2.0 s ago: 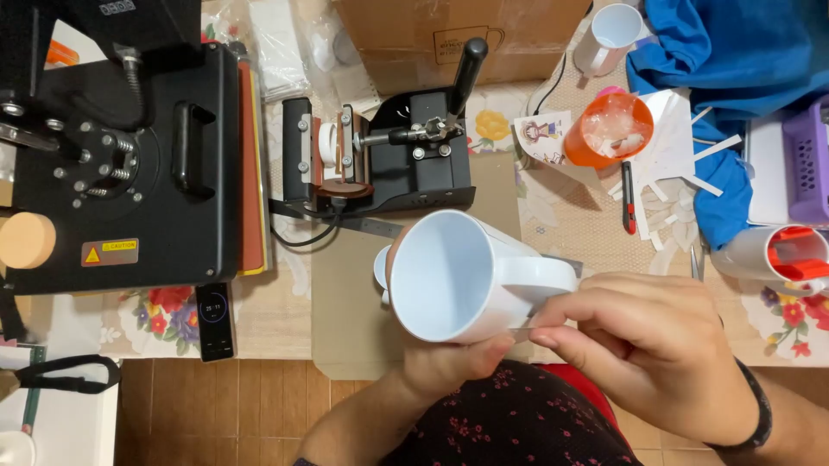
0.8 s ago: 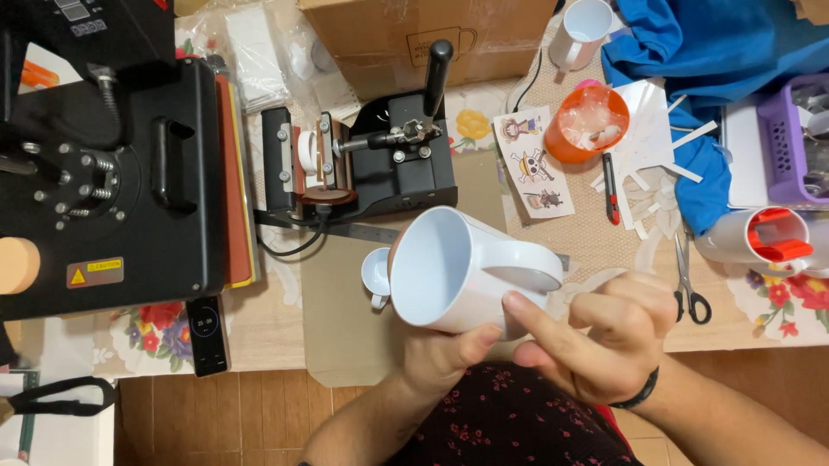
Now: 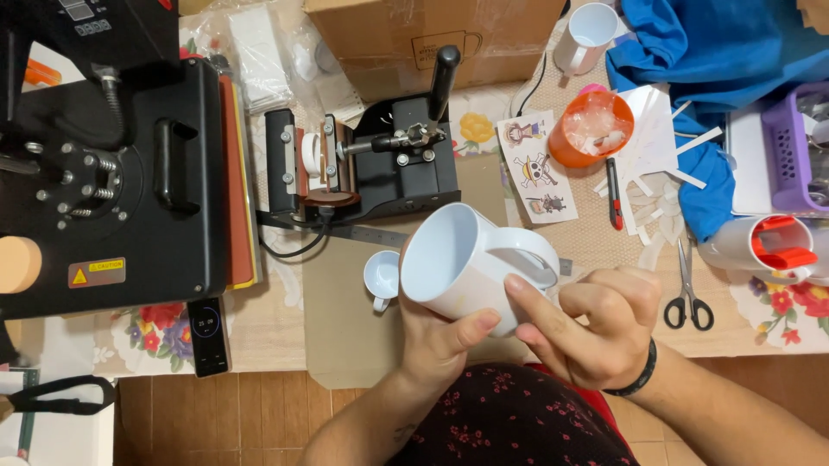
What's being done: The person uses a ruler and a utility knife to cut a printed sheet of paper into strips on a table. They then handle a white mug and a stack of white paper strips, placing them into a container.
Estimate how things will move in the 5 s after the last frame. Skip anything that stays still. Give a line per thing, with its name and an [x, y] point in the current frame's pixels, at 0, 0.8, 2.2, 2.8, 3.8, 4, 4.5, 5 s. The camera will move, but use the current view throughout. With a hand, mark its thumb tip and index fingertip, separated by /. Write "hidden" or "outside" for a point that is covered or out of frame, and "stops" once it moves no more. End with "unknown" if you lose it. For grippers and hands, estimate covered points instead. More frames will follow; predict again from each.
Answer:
large white mug: [466, 269] [494, 283] [637, 54] [613, 73] [620, 70] stops
printed cartoon paper sheet: [536, 170] [536, 170] [536, 170] [536, 170] [527, 163] [531, 165] [534, 154] [529, 135]
left hand: [491, 315]/[441, 236] [503, 327]/[477, 234] [489, 263]/[491, 269] [505, 252]/[509, 256] [442, 265]/[428, 240] [409, 284]/[363, 262] [421, 285]/[365, 249] [420, 287]/[368, 254]
right hand: [526, 333]/[518, 283] [539, 288]/[529, 305] [672, 62]/[659, 80] [642, 77]/[627, 92] [510, 221]/[527, 186] [517, 215]/[528, 184] [550, 182]/[551, 183] [558, 160]/[563, 162]

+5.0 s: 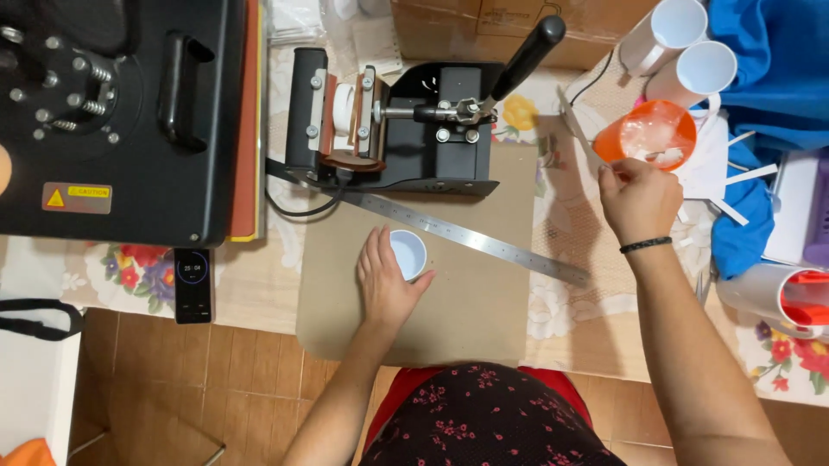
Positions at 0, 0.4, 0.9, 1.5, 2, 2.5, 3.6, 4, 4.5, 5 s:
small white mug: [405, 255] [442, 260] [588, 175] [581, 171] stops
printed cartoon paper sheet: [582, 135] [699, 175] [767, 203] [451, 281] [432, 283] [429, 282] [436, 280] stops
steel ruler: [453, 233] [453, 233] [453, 233] [453, 233] [455, 234] [454, 240] [459, 272] stops
left hand: [433, 273]/[386, 230] [458, 279]/[429, 223] [589, 205]/[593, 136] [421, 340]/[424, 330] [443, 306]/[444, 283] [453, 308]/[452, 276] [449, 300]/[447, 278] [447, 297]/[455, 278] stops
right hand: [607, 168]/[610, 171] [718, 223]/[720, 219] [731, 289]/[736, 282] [480, 321]/[466, 307] [515, 266]/[526, 241] [510, 272]/[518, 249] [537, 309]/[541, 288] stops

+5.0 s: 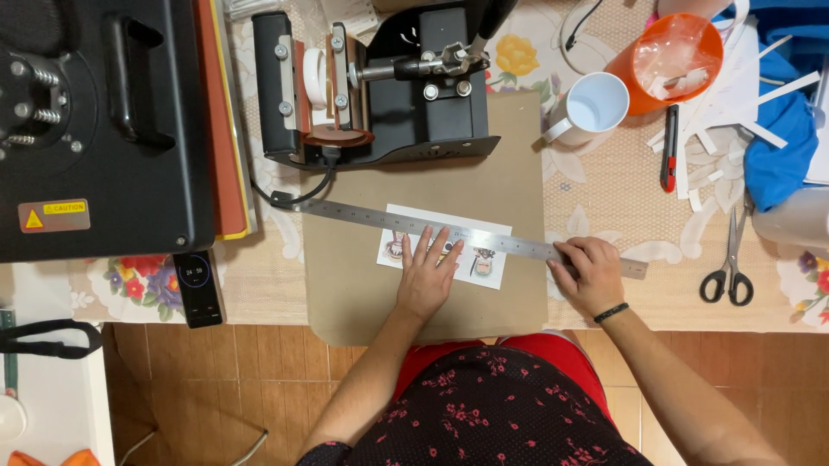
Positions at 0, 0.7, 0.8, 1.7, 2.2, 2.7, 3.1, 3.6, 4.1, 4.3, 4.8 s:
red and black utility knife: [670, 149] [670, 149] [670, 149] [676, 141] [572, 216] [554, 225] [534, 222] [418, 216] [409, 216] [408, 215] [417, 216]
right hand: [548, 262]/[555, 245] [549, 262]/[555, 247] [548, 262]/[555, 247] [670, 150]/[676, 151] [568, 231]/[566, 205] [563, 231]/[542, 237] [539, 238]/[536, 218] [437, 226]/[420, 218] [432, 224]/[413, 215] [432, 225]/[412, 216] [440, 226]/[424, 223]

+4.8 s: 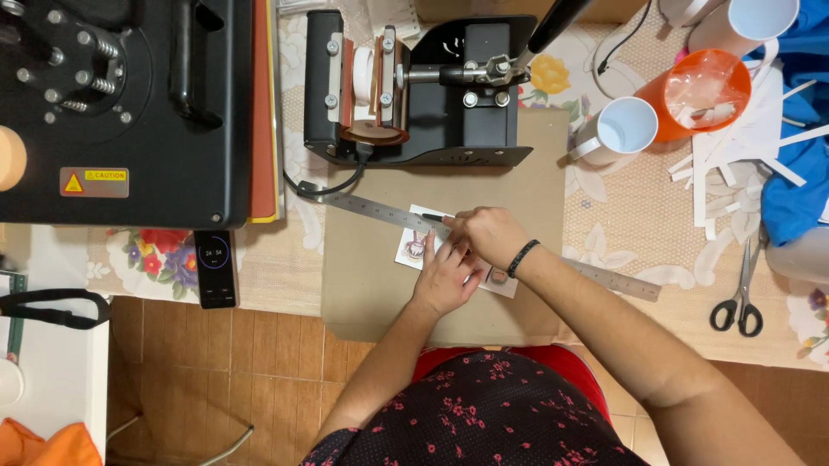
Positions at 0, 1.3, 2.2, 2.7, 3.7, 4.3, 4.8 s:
printed cartoon paper sheet: [453, 250] [453, 250] [453, 250] [453, 250] [453, 250] [476, 271] [471, 251]
red and black utility knife: [444, 221] [562, 256] [531, 232] [552, 238] outside [550, 256] [572, 262]
white paper strip: hidden hidden [476, 213] [482, 208] outside [773, 140] [773, 140]
left hand: [482, 271]/[480, 253] [483, 271]/[484, 247] [482, 270]/[482, 246] [481, 269]/[481, 245] [478, 268]/[482, 246] [431, 273]/[426, 250] [446, 316]/[445, 288]
right hand: [465, 233]/[449, 229] [587, 270]/[566, 259] [531, 253]/[538, 239] [539, 246]/[546, 228] [786, 150]/[791, 157] [556, 274]/[558, 254] [576, 270]/[577, 257]

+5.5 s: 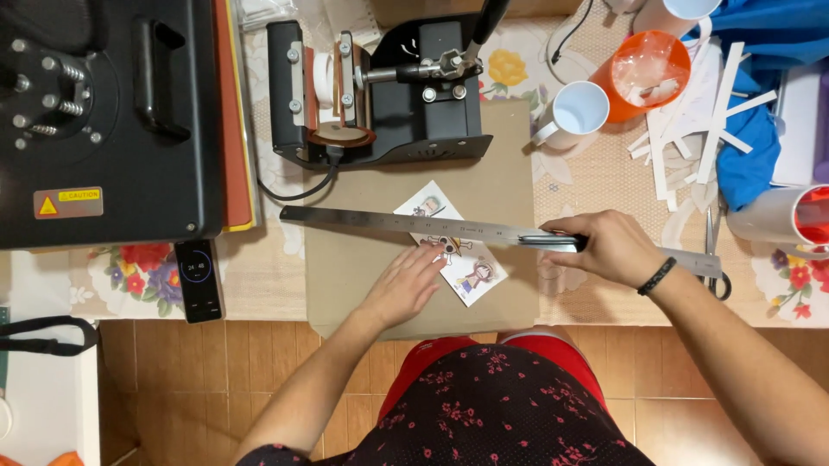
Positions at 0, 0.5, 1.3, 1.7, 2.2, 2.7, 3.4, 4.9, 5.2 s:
printed cartoon paper sheet: [449, 242] [443, 246] [437, 248] stops
steel ruler: [499, 236] [492, 236] [490, 258] [490, 239] [496, 245] [495, 239] stops
red and black utility knife: [553, 241] [581, 257] [565, 259] [559, 242] [561, 255] [555, 244] [535, 252] [530, 228] [529, 227]
left hand: [438, 288]/[448, 262] [458, 294]/[454, 260] [433, 262]/[433, 242] [434, 260]/[440, 242] [432, 263]/[443, 247] [431, 259]/[440, 240] stops
right hand: [552, 258]/[545, 228] [569, 266]/[565, 241] [558, 263]/[567, 255] [555, 248]/[563, 237] [555, 263]/[566, 241] [550, 255]/[562, 234] [526, 257]/[527, 236] [521, 243]/[527, 219] [520, 243]/[527, 218]

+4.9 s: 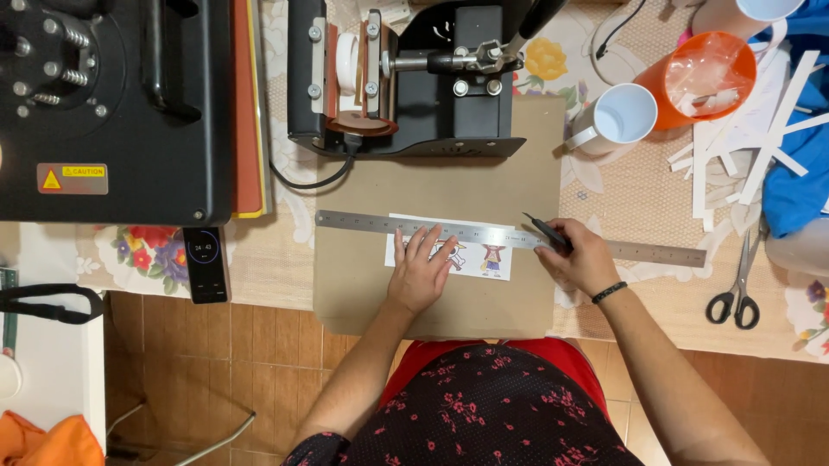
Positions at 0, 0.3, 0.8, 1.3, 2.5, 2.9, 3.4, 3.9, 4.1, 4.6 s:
red and black utility knife: [552, 236] [552, 235] [554, 231] [527, 219] [413, 218] [423, 219] [462, 222] [513, 229] [529, 230] [560, 236]
right hand: [541, 251]/[550, 226] [540, 251]/[550, 225] [539, 251]/[551, 225] [518, 232]/[521, 207] [424, 232]/[407, 223] [439, 235]/[427, 226] [475, 232]/[466, 227] [531, 235]/[514, 232] [549, 238]/[533, 233] [582, 246]/[562, 236]

